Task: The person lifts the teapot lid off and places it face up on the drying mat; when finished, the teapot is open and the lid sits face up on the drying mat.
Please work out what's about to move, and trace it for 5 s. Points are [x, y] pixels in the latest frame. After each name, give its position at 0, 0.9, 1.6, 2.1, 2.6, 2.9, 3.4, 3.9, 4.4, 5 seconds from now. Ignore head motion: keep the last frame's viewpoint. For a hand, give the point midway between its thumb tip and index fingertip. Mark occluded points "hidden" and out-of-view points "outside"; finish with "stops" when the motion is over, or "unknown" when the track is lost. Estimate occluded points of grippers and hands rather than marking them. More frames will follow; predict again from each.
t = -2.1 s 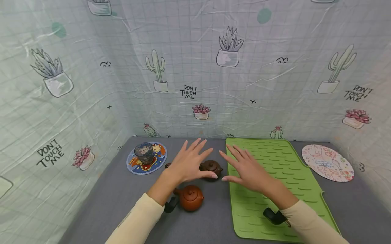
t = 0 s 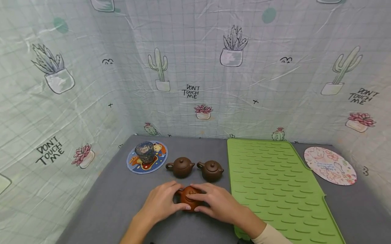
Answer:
orange-red clay teapot lid: [191, 195] [191, 194] [193, 190] [202, 188] [219, 183] [228, 181] [239, 185] [239, 194] [241, 203] [240, 203]
right hand: [189, 203] [190, 203] [191, 198] [200, 193] [218, 185] [226, 181] [239, 190] [238, 200] [240, 207] [239, 208]

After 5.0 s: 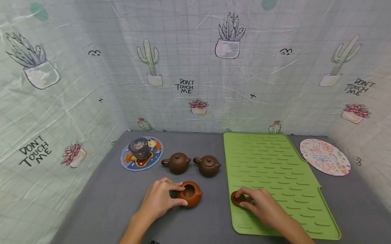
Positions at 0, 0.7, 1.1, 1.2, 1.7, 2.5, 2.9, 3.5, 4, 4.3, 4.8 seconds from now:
left hand: [185, 197] [184, 196] [185, 196] [185, 196] [185, 197] [185, 197] [185, 198] [192, 181] [200, 162] [203, 161] [204, 166]
right hand: [237, 203] [236, 201] [236, 200] [236, 201] [237, 201] [238, 201] [239, 200] [237, 187] [221, 167] [212, 167] [207, 169]

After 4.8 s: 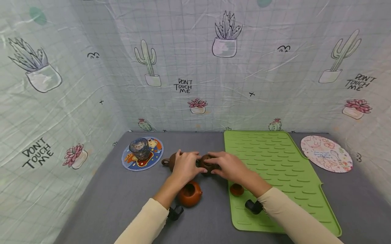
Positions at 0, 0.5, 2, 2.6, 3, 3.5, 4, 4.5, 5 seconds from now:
dark brown clay teapot lid: [208, 160] [208, 160] [213, 155] [217, 151] [218, 149] [219, 142] [225, 140] [231, 139] [235, 141]
right hand: [207, 168] [207, 168] [211, 159] [214, 152] [217, 150] [218, 147] [224, 146] [231, 145] [235, 146]

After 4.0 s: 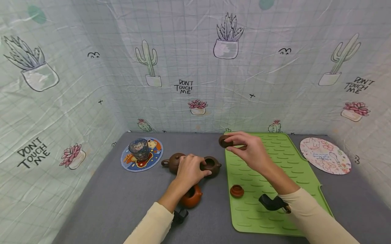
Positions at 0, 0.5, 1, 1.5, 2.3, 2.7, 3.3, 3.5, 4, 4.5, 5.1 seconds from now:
dark brown clay teapot lid: [225, 141] [232, 140] [235, 142] [236, 147] [238, 152] [237, 158] [236, 162] [236, 164] [236, 171] stops
right hand: [225, 147] [231, 146] [235, 147] [236, 151] [238, 157] [239, 162] [238, 166] [238, 169] [238, 174] stops

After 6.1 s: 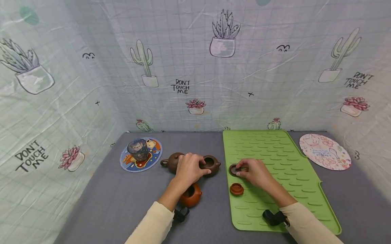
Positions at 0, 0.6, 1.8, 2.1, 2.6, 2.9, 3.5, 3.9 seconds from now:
left hand: [208, 169] [208, 169] [182, 157] [173, 157] [166, 159] [166, 159] [170, 162] [172, 164]
right hand: [235, 172] [236, 173] [234, 162] [220, 157] [194, 157] [182, 161] [174, 171] [176, 168]

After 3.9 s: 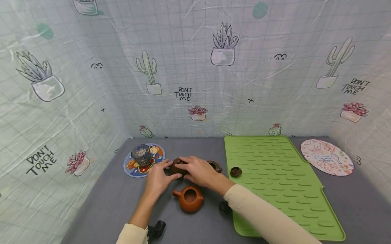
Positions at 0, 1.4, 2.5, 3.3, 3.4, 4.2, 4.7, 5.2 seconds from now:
dark brown clay teapot lid: [179, 163] [178, 163] [179, 164] [186, 154] [189, 152] [200, 149] [205, 144] [213, 140]
right hand: [178, 173] [177, 170] [177, 167] [185, 156] [187, 152] [200, 146] [205, 146] [213, 143]

